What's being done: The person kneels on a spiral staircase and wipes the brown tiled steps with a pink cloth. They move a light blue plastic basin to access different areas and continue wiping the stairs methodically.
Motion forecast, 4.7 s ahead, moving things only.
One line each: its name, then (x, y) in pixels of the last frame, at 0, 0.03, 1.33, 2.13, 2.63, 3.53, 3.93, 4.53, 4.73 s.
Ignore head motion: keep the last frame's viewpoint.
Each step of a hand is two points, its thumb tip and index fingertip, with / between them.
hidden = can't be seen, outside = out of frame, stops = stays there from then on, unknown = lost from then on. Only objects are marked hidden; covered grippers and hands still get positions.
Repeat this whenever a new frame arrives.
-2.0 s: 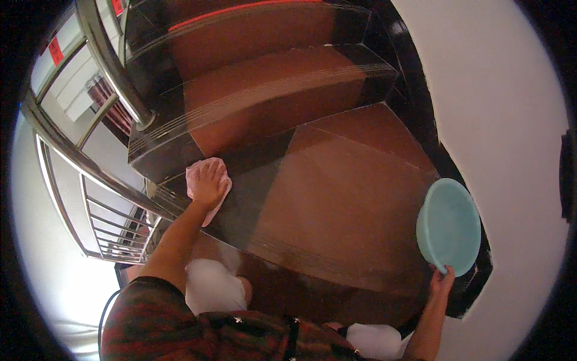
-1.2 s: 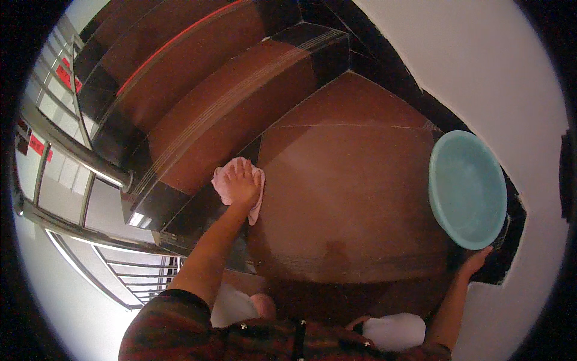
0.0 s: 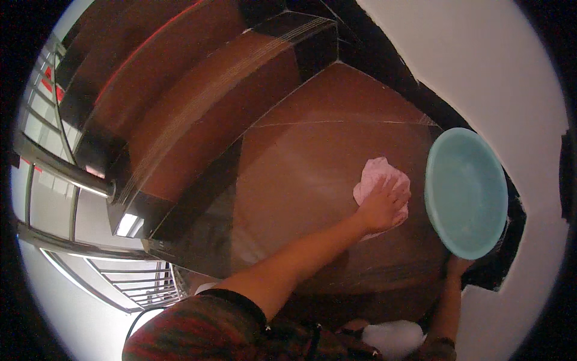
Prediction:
pink cloth: (381, 193) (379, 195) (313, 115) (389, 146) (254, 166) (191, 226) (179, 238) (173, 247) (175, 251)
left hand: (403, 213)/(407, 188) (400, 217)/(405, 193) (337, 110)/(327, 96) (411, 164)/(411, 143) (280, 168)/(274, 149) (205, 220)/(195, 205) (190, 229)/(180, 217) (190, 235)/(169, 225) (191, 236)/(170, 230)
right hand: (458, 244)/(468, 238) (459, 243)/(468, 238) (445, 260)/(455, 254) (460, 254)/(467, 253) (466, 241)/(472, 242) (467, 235)/(472, 235) (468, 233)/(473, 233) (467, 231)/(472, 228) (467, 232)/(472, 228)

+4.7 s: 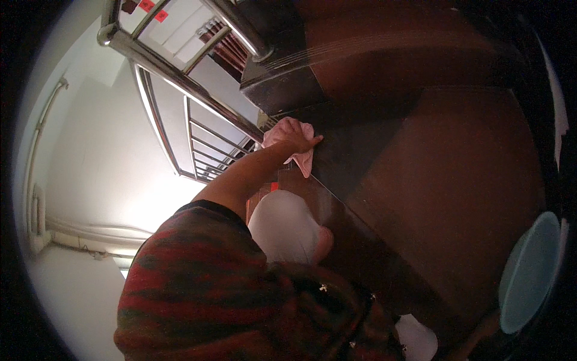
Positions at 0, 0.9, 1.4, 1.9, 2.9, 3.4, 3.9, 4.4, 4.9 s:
pink cloth: (289, 142) (318, 166) (354, 196) (428, 263) (434, 260) (462, 220) (360, 117) (435, 211) (382, 130)
left hand: (317, 137)/(295, 120) (336, 173)/(320, 154) (369, 209)/(356, 194) (433, 263)/(442, 253) (421, 286)/(451, 273) (463, 238)/(480, 218) (371, 119)/(355, 101) (439, 234)/(457, 202) (391, 143)/(387, 116)
right hand: (496, 311)/(500, 312) (494, 308)/(495, 313) (495, 307)/(493, 315) (495, 306)/(497, 311) (494, 306)/(499, 310) (495, 308)/(499, 312) (496, 307)/(498, 310) (498, 315)/(502, 319) (488, 293)/(500, 292)

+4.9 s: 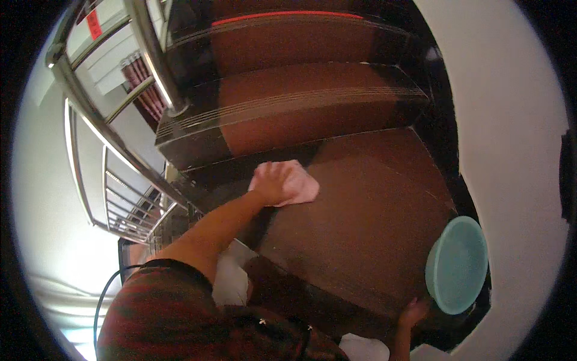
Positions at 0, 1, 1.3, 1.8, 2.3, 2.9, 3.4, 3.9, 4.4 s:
pink cloth: (286, 183) (370, 155) (370, 158) (323, 181) (241, 173) (187, 166) (288, 139) (231, 159) (174, 156)
left hand: (295, 194)/(290, 170) (383, 163)/(376, 142) (382, 169)/(376, 149) (331, 190)/(333, 169) (238, 178)/(235, 170) (179, 160)/(183, 166) (272, 126)/(277, 133) (213, 144)/(221, 149) (157, 155)/(165, 153)

